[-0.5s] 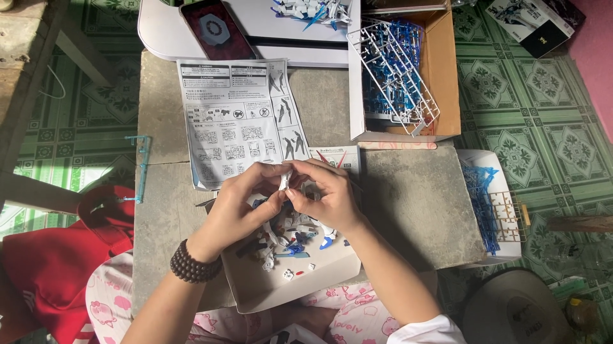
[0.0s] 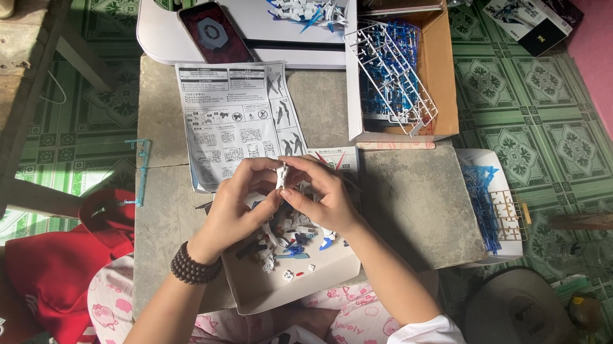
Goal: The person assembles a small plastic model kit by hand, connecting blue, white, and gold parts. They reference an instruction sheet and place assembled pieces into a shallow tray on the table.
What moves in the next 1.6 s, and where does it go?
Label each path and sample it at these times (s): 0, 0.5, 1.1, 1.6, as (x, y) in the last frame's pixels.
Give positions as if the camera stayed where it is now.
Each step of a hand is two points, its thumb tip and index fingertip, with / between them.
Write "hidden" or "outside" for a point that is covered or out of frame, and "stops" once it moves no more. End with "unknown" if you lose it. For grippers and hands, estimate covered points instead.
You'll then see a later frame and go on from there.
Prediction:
small white plastic model part: (282, 177) (282, 179) (283, 194) (289, 209)
left hand: (280, 194)/(278, 163) (281, 197)/(275, 167) (285, 216)/(277, 183) (288, 233)/(282, 199)
right hand: (280, 192)/(280, 162) (287, 194)/(279, 162) (289, 211)/(284, 181) (296, 218)/(292, 193)

